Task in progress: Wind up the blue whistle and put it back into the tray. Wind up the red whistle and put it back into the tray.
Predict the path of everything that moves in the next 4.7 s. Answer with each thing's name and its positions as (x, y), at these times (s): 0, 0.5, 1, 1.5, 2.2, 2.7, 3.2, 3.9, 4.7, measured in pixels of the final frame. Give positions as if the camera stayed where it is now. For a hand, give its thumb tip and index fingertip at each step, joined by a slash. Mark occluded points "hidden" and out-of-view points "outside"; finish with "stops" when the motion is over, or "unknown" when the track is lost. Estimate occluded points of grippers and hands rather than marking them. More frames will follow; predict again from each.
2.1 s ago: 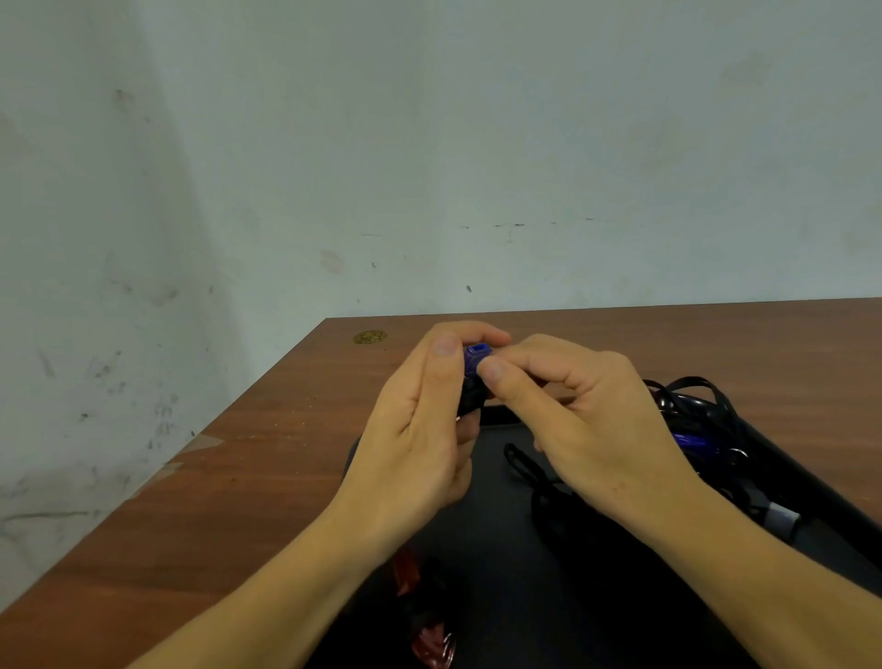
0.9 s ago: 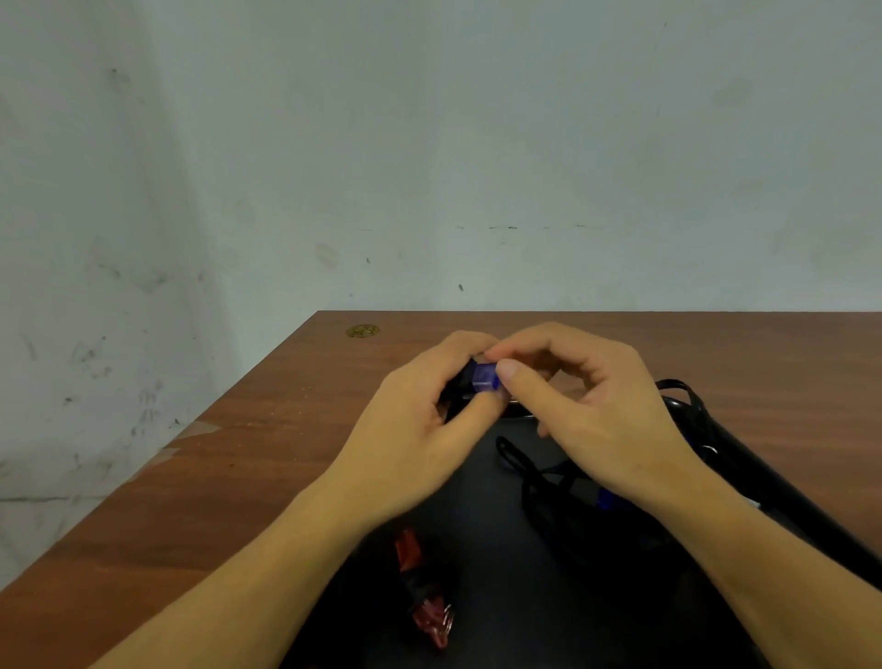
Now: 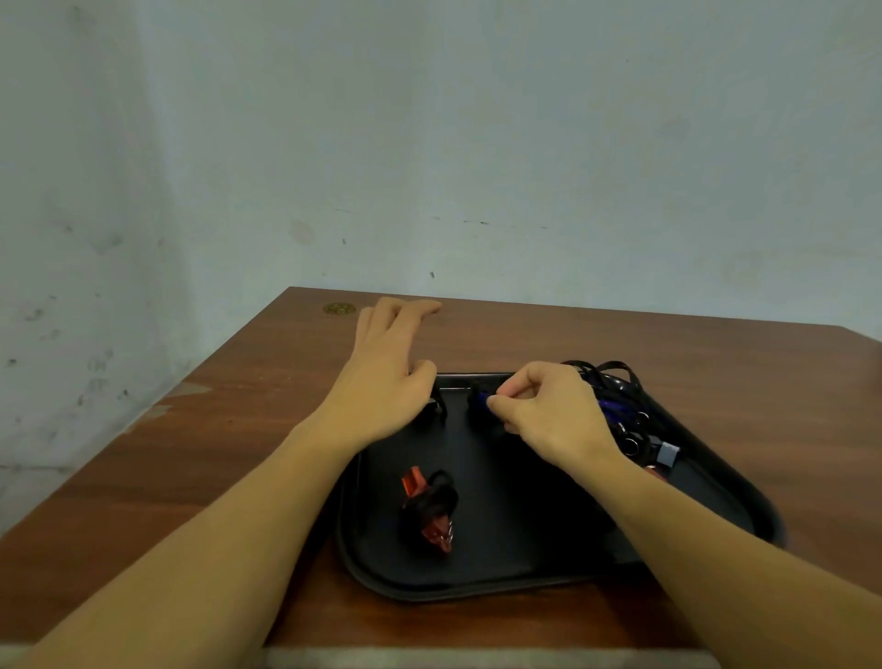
red whistle with black lanyard: (655, 472) (655, 472) (655, 472) (781, 547) outside outside (821, 231) (614, 248) (607, 308)
left hand: (420, 359)/(442, 299) (420, 359)/(441, 317) (431, 358)/(449, 331) (517, 387)/(520, 381) (678, 346)/(682, 314) (635, 234)/(634, 240) (555, 264)/(550, 277) (507, 289)/(530, 292) (520, 346)/(523, 351)
right hand: (493, 397)/(499, 400) (496, 405)/(503, 400) (554, 362)/(536, 354) (618, 456)/(644, 458) (678, 322)/(669, 255) (647, 307)/(589, 323) (671, 229)/(658, 249) (533, 294)/(513, 296) (541, 305)/(552, 334)

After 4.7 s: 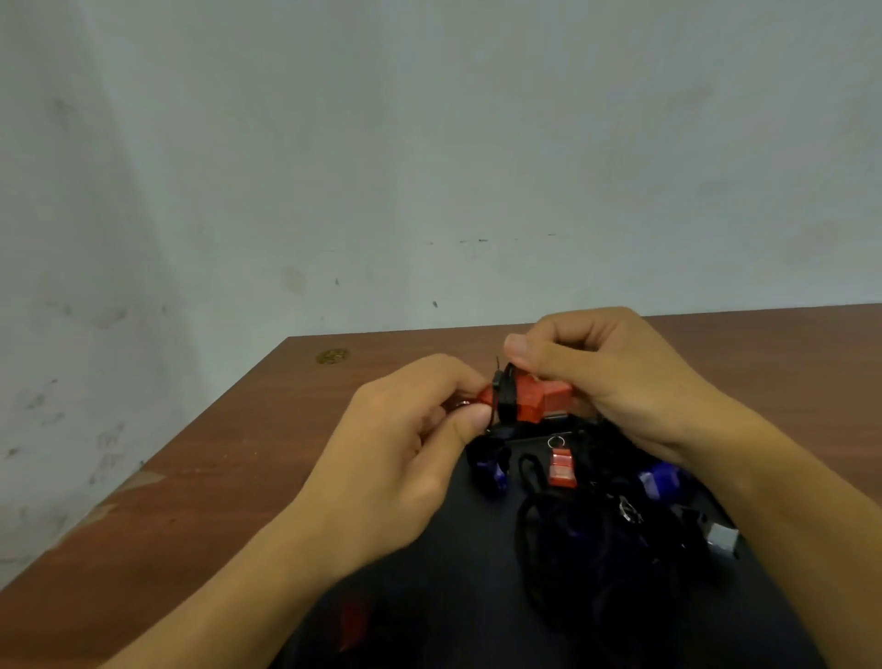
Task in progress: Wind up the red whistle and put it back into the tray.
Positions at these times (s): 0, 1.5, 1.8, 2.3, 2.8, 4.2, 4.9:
red whistle with black lanyard: (521, 396) (463, 373) (507, 410) (511, 403) (465, 353) (527, 427) (445, 353)
left hand: (486, 407)/(492, 414) (438, 386)/(444, 384) (470, 412)/(473, 414) (471, 417)/(487, 424) (439, 379)/(453, 381) (493, 432)/(498, 450) (432, 373)/(439, 386)
right hand: (504, 350)/(526, 389) (488, 373)/(484, 382) (511, 367)/(519, 389) (516, 355)/(545, 417) (481, 385)/(471, 421) (520, 375)/(555, 431) (489, 396)/(480, 401)

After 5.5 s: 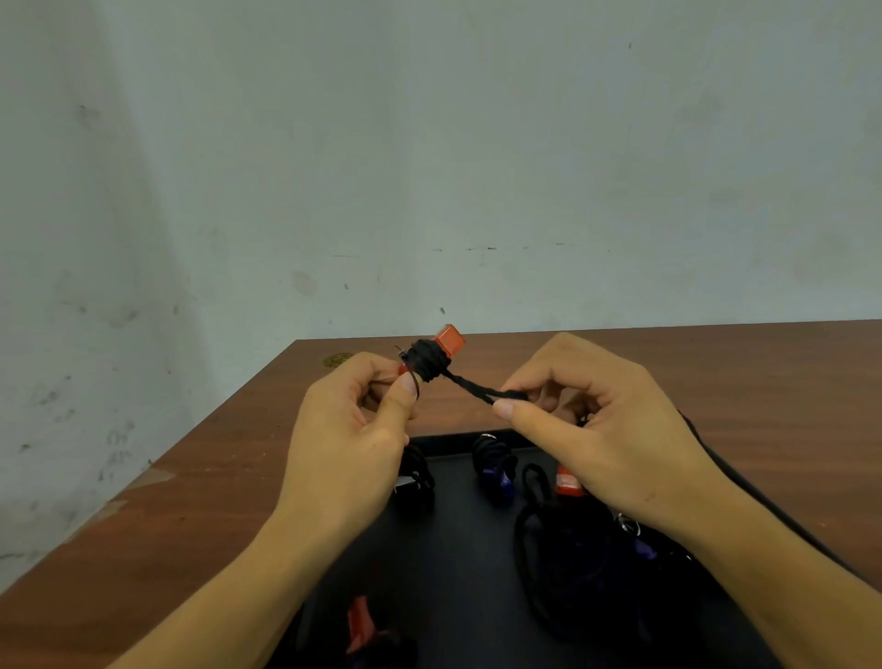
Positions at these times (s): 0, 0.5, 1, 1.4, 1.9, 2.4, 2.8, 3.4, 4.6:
red whistle with black lanyard: (429, 357) (450, 374) (490, 406) (495, 405) (467, 421) (451, 409) (441, 392) (453, 406) (458, 390)
left hand: (406, 376)/(421, 384) (427, 391)/(437, 405) (459, 414)/(447, 431) (456, 416)/(458, 412) (512, 436)/(501, 393) (484, 406)/(500, 401) (469, 395)/(473, 373) (458, 385)/(476, 406) (466, 389)/(471, 369)
right hand: (499, 411)/(501, 410) (513, 402)/(501, 397) (506, 391)/(495, 395) (509, 382)/(502, 381) (487, 398)/(483, 388) (492, 394)/(483, 394) (485, 390)/(474, 379) (488, 393)/(484, 409) (499, 385)/(472, 373)

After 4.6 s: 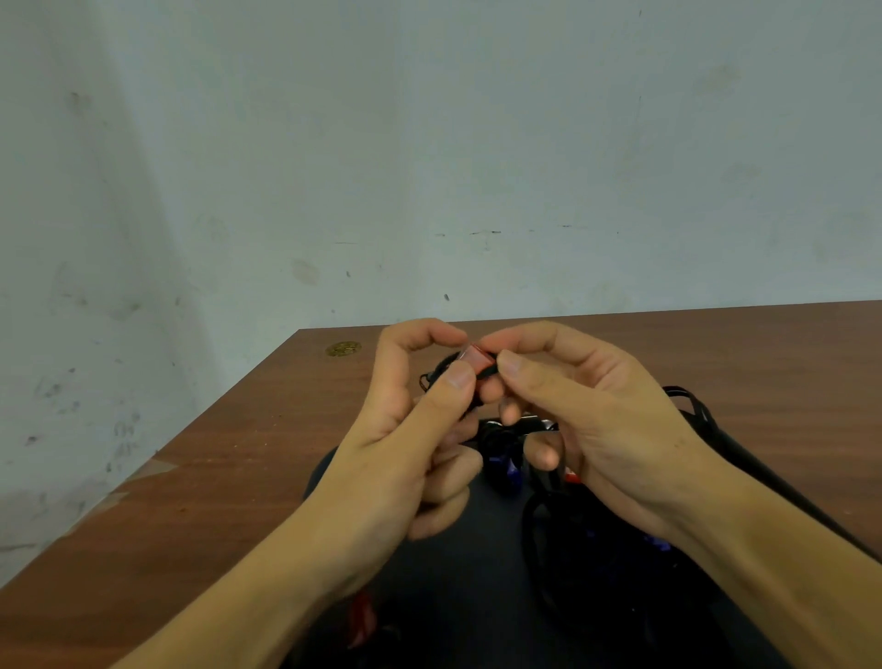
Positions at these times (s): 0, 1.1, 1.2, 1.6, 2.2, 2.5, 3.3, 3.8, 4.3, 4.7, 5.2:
red whistle with black lanyard: (462, 374) (450, 392) (449, 388) (447, 375) (446, 403) (444, 403) (444, 404) (445, 385) (517, 575) (547, 636) (543, 617)
left hand: (470, 373)/(475, 352) (472, 397)/(453, 400) (473, 401)/(457, 397) (471, 408)/(458, 382) (467, 416)/(447, 378) (472, 410)/(460, 382) (477, 410)/(448, 382) (487, 393)/(451, 350) (409, 402)/(405, 306) (410, 409)/(413, 318) (409, 410)/(416, 330)
right hand: (505, 369)/(476, 357) (478, 399)/(466, 401) (472, 396)/(465, 400) (481, 374)/(461, 398) (468, 398)/(450, 391) (468, 400)/(446, 390) (462, 390)/(439, 423) (471, 370)/(468, 372) (463, 457)/(491, 498) (474, 551)/(530, 574) (481, 519)/(567, 561)

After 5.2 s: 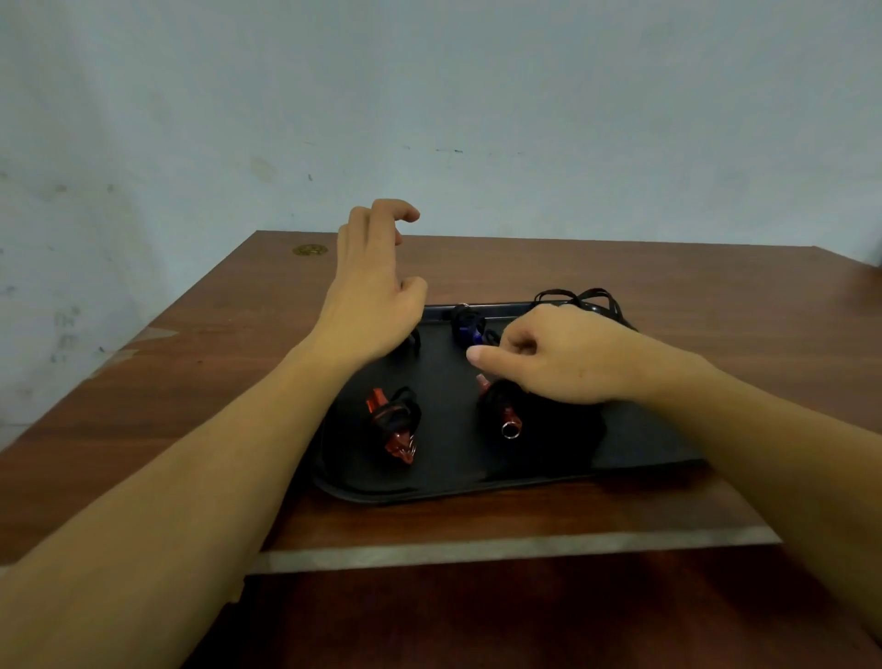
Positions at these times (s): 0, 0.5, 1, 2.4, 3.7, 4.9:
red whistle with black lanyard: (521, 334) (521, 334) (521, 334) (555, 48) (648, 17) (466, 250)
left hand: (403, 280)/(414, 215) (418, 288)/(428, 253) (475, 285)/(479, 267) (559, 23)/(575, 79) outside (462, 247)/(454, 257)
right hand: (464, 347)/(515, 380) (549, 367)/(536, 357) (575, 351)/(575, 353) (665, 21)/(627, 36) outside (481, 226)/(491, 243)

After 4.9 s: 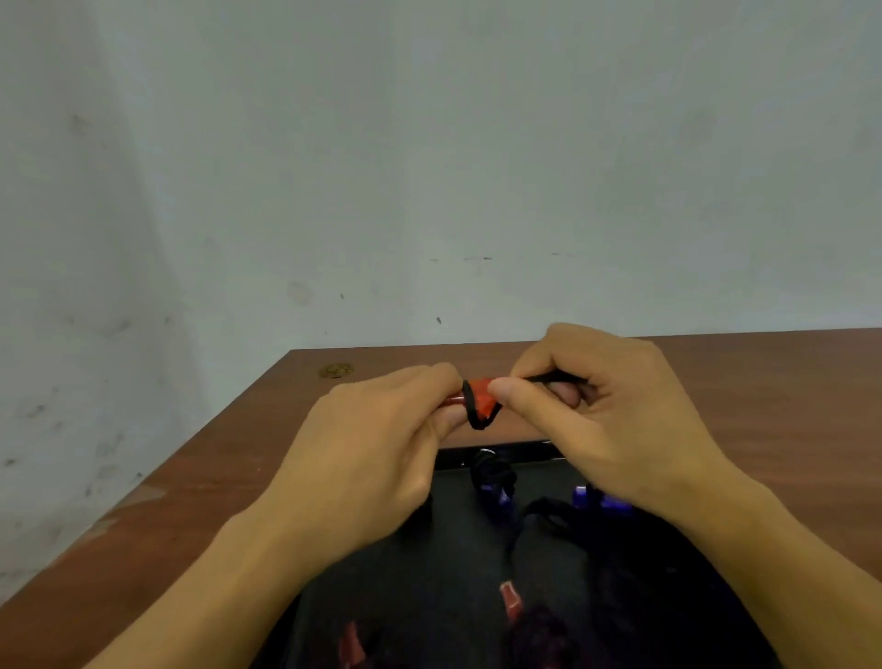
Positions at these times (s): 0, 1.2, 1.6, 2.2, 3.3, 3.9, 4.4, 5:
red whistle with black lanyard: (480, 400) (485, 384) (450, 379) (512, 458) (470, 387) (479, 419) (521, 437) (464, 384)
left hand: (466, 409)/(459, 419) (470, 400)/(486, 400) (433, 396)/(434, 403) (481, 455)/(470, 466) (449, 402)/(466, 409) (457, 424)/(448, 438) (485, 436)/(493, 441) (444, 397)/(464, 413)
right hand: (488, 385)/(506, 401) (493, 400)/(495, 432) (477, 432)/(456, 442) (493, 415)/(501, 431) (474, 417)/(470, 441) (496, 390)/(493, 407) (521, 378)/(525, 414) (482, 415)/(484, 429)

